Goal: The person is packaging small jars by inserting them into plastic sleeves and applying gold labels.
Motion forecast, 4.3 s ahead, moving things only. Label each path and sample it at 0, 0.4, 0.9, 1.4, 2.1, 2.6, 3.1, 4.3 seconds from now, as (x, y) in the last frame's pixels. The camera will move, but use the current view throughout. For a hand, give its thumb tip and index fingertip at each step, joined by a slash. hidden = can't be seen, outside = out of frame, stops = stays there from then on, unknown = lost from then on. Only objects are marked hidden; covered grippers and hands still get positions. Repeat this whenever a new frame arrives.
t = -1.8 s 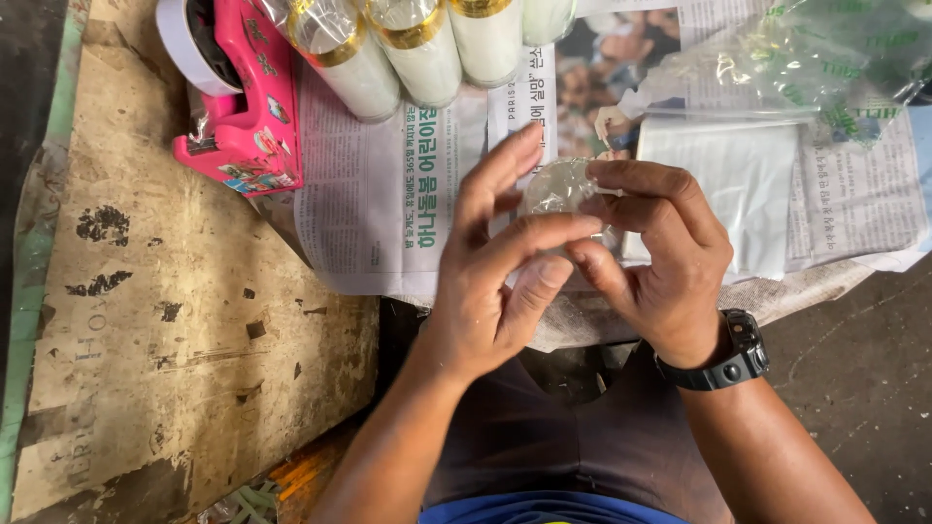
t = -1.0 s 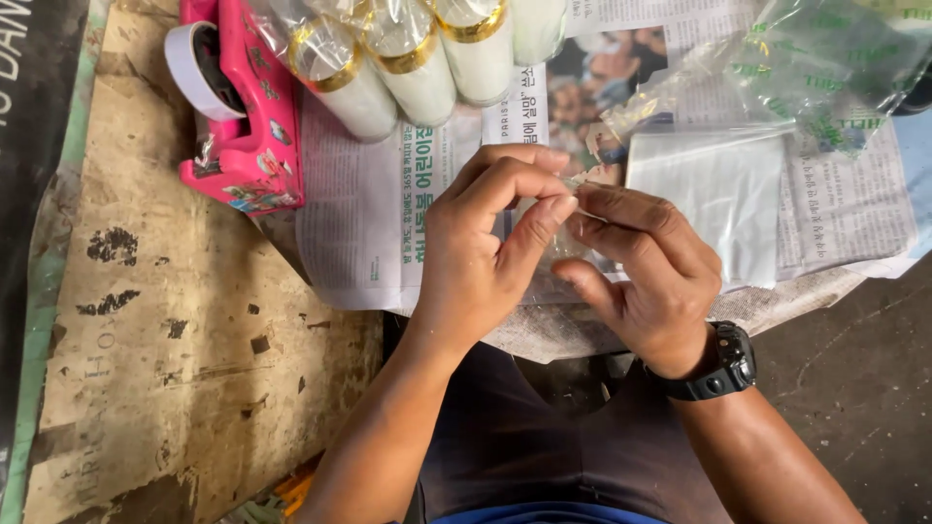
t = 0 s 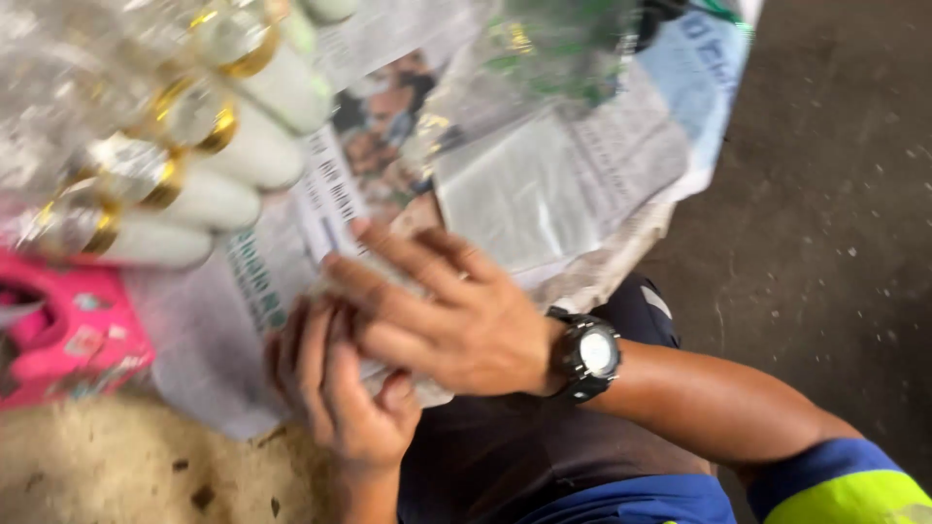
white candle jar with gold rim: (371, 342) (376, 337) (378, 304) (397, 277) (336, 0) hidden hidden (316, 48)
white candle jar with gold rim and picture label: hidden hidden hidden hidden hidden outside outside (332, 257)
left hand: (393, 389)/(344, 322) (433, 391)/(347, 305) (378, 379)/(317, 326) (421, 352)/(320, 304) outside outside outside (506, 174)/(470, 114)
right hand: (369, 359)/(368, 319) (377, 337)/(360, 304) (375, 362)/(349, 245) (385, 305)/(384, 211) (493, 260)/(472, 202) (493, 259)/(480, 197) (488, 266)/(476, 207) (540, 45)/(521, 31)

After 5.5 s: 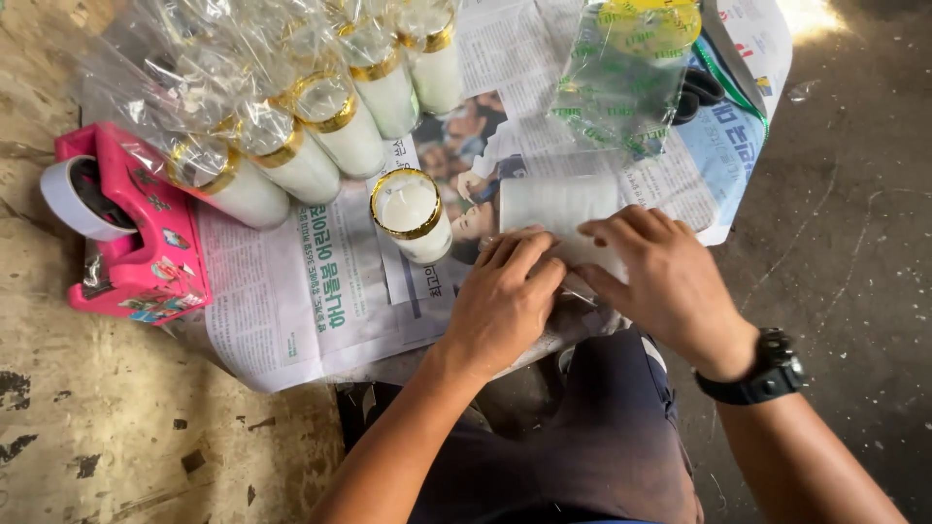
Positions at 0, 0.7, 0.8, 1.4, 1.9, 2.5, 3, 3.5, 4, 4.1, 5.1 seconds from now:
white candle jar with gold rim and picture label: (412, 215) (412, 215) (412, 215) (412, 215) (412, 215) (412, 215) (412, 215) (356, 293) (475, 359) (483, 350) (489, 370)
clear plastic sleeve: (568, 250) (567, 227) (575, 227) (560, 214) (549, 236) (538, 249) (541, 263) (520, 268) (473, 266) (472, 260) (462, 278)
left hand: (558, 277)/(555, 272) (553, 232)/(546, 237) (554, 231)/(546, 230) (573, 254)/(548, 264) (551, 269)/(532, 278) (557, 252)/(549, 266) (548, 291)/(504, 250) (368, 318)/(334, 231) (412, 363)/(425, 298) (427, 350)/(437, 292) (447, 394)/(512, 315)
right hand: (587, 266)/(590, 227) (607, 250)/(607, 199) (608, 242)/(600, 221) (564, 265)/(557, 264) (600, 227)/(596, 240) (585, 251)/(582, 266) (604, 241)/(599, 250) (560, 270)/(563, 270) (549, 289)/(552, 287) (550, 298)/(551, 292) (555, 284)/(556, 286)

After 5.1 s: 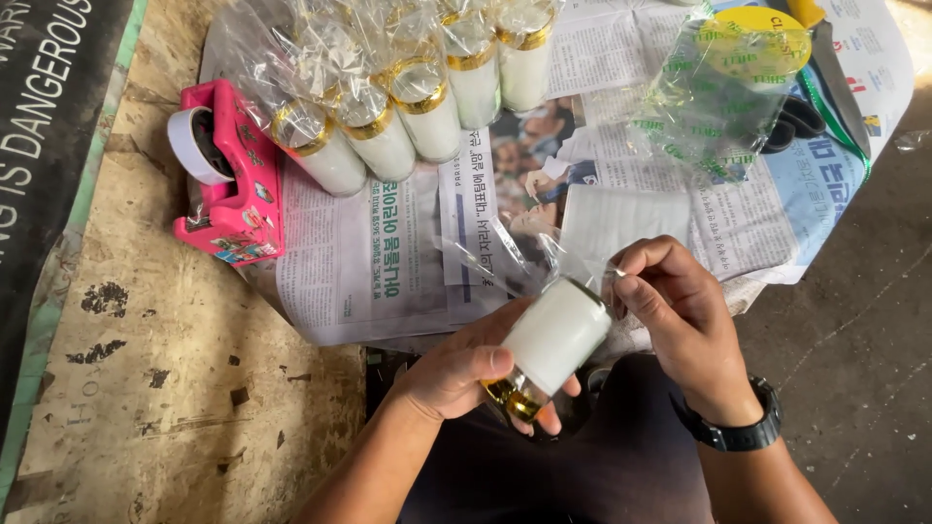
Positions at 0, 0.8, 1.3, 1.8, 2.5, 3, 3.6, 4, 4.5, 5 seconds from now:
white candle jar with gold rim and picture label: (548, 346) (572, 278) (540, 211) (581, 203) (507, 196) (488, 216) (480, 222) (474, 215) (472, 224) (489, 235)
clear plastic sleeve: (532, 259) (567, 248) (561, 181) (607, 162) (547, 168) (531, 185) (509, 214) (488, 208) (478, 222) (494, 235)
stack of clear plastic sleeves: (623, 237) (623, 237) (623, 237) (623, 237) (623, 237) (684, 202) (698, 185) stops
left hand: (507, 359)/(572, 303) (532, 276)/(537, 274) (500, 152)/(508, 174) outside/(681, 56) (509, 251)/(490, 164) (479, 256)/(475, 184) (455, 237)/(450, 203) (423, 206)/(424, 204) (441, 215)/(435, 211) (449, 246)/(442, 250)
right hand: (623, 279)/(623, 282) (608, 242)/(608, 242) (652, 118)/(648, 132) (547, 241)/(572, 186) (532, 262)/(520, 236) (610, 240)/(597, 231) (561, 213)/(563, 200) (540, 196)/(548, 188) (510, 207)/(521, 204) (537, 240)/(538, 240)

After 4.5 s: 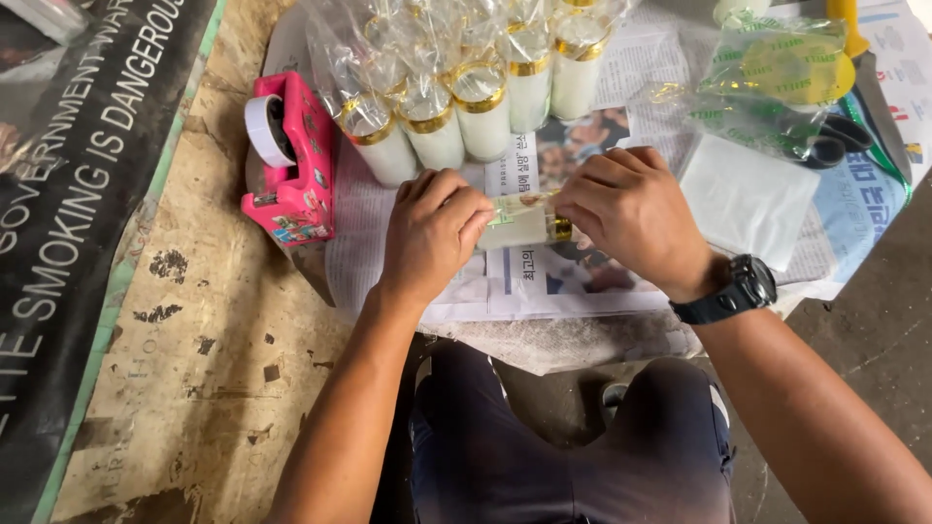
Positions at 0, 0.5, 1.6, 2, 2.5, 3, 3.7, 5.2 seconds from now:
white candle jar with gold rim and picture label: (520, 221) (535, 231) (542, 229) (543, 236) (545, 242) (543, 239) (545, 235) (552, 230)
clear plastic sleeve: (527, 218) (543, 231) (548, 230) (551, 239) (553, 245) (552, 242) (554, 239) (565, 233)
left hand: (493, 210)/(487, 206) (499, 239)/(493, 242) (485, 217)/(471, 233) (257, 197)/(244, 195) (232, 188)/(236, 195) (249, 231)/(268, 231) (396, 277)/(424, 273) (524, 187)/(570, 188)
right hand: (559, 206)/(570, 204) (583, 238)/(584, 239) (599, 230)/(586, 200) (598, 236)/(587, 211) (597, 244)/(588, 216) (597, 241)/(587, 216) (602, 235)/(591, 210) (603, 230)/(592, 208)

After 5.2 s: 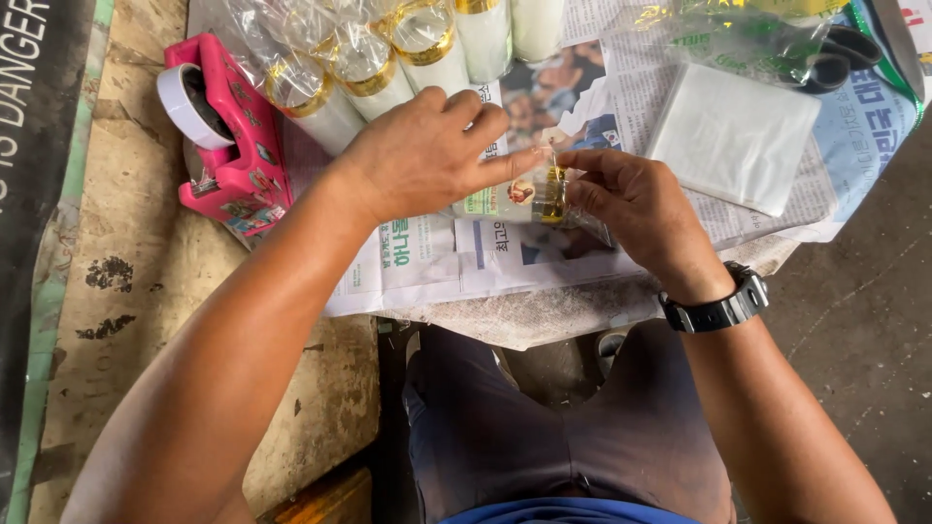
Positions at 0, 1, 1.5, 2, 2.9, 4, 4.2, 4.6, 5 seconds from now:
white candle jar with gold rim and picture label: (510, 192) (526, 196) (519, 202) (511, 198) (505, 215) stops
clear plastic sleeve: (524, 195) (540, 195) (535, 203) (519, 199) (515, 219) stops
left hand: (475, 146)/(525, 143) (539, 144)/(531, 150) (543, 195)/(538, 165) (380, 154)/(381, 130) (155, 205)/(156, 189) (229, 275)/(253, 263) (339, 251)/(368, 225) (415, 214)/(460, 206) (435, 187)/(467, 187)
right hand: (565, 188)/(553, 163) (570, 195)/(561, 162) (567, 202)/(569, 134) (573, 198)/(554, 166) (565, 218)/(551, 183) (565, 224)/(547, 184) (563, 221)/(546, 183) stops

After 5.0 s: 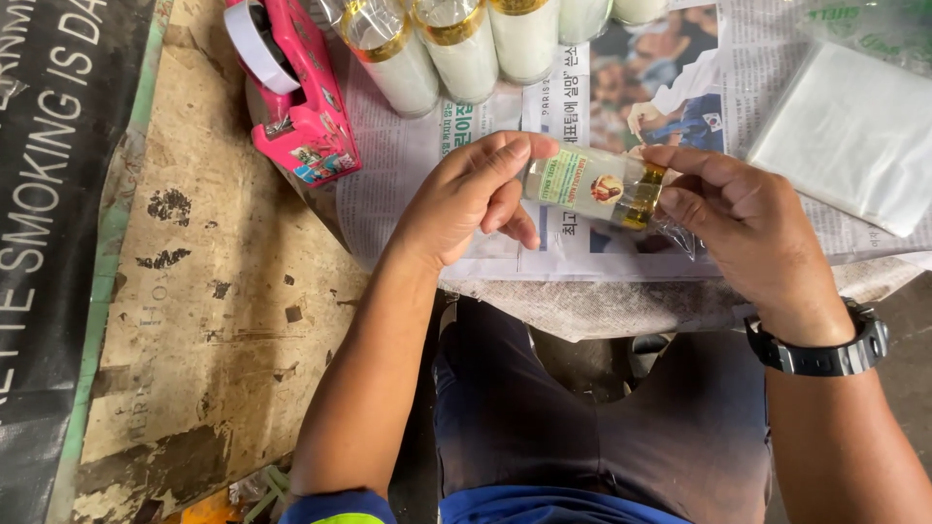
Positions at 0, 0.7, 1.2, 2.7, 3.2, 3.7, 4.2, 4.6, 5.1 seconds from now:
white candle jar with gold rim and picture label: (594, 185) (599, 178) (590, 186) (620, 187) (660, 160) (657, 171) (628, 168) (627, 168) (620, 169)
clear plastic sleeve: (604, 189) (607, 183) (599, 190) (638, 205) (663, 185) (657, 192) (629, 182) (627, 183) (614, 183)
left hand: (523, 149)/(555, 154) (551, 189)/(550, 116) (548, 135)/(524, 115) (548, 201)/(642, 125) (643, 161)/(632, 147) (647, 150)/(628, 158) (627, 151)/(622, 128) (550, 123)/(551, 114) (267, 90)/(284, 130)
right hand: (661, 199)/(649, 155) (663, 197)/(653, 156) (661, 200)/(650, 157) (700, 202)/(733, 103) (676, 164)/(672, 77) (672, 121)/(663, 130) (649, 195)/(654, 150) (616, 203)/(647, 158) (609, 201)/(642, 162)

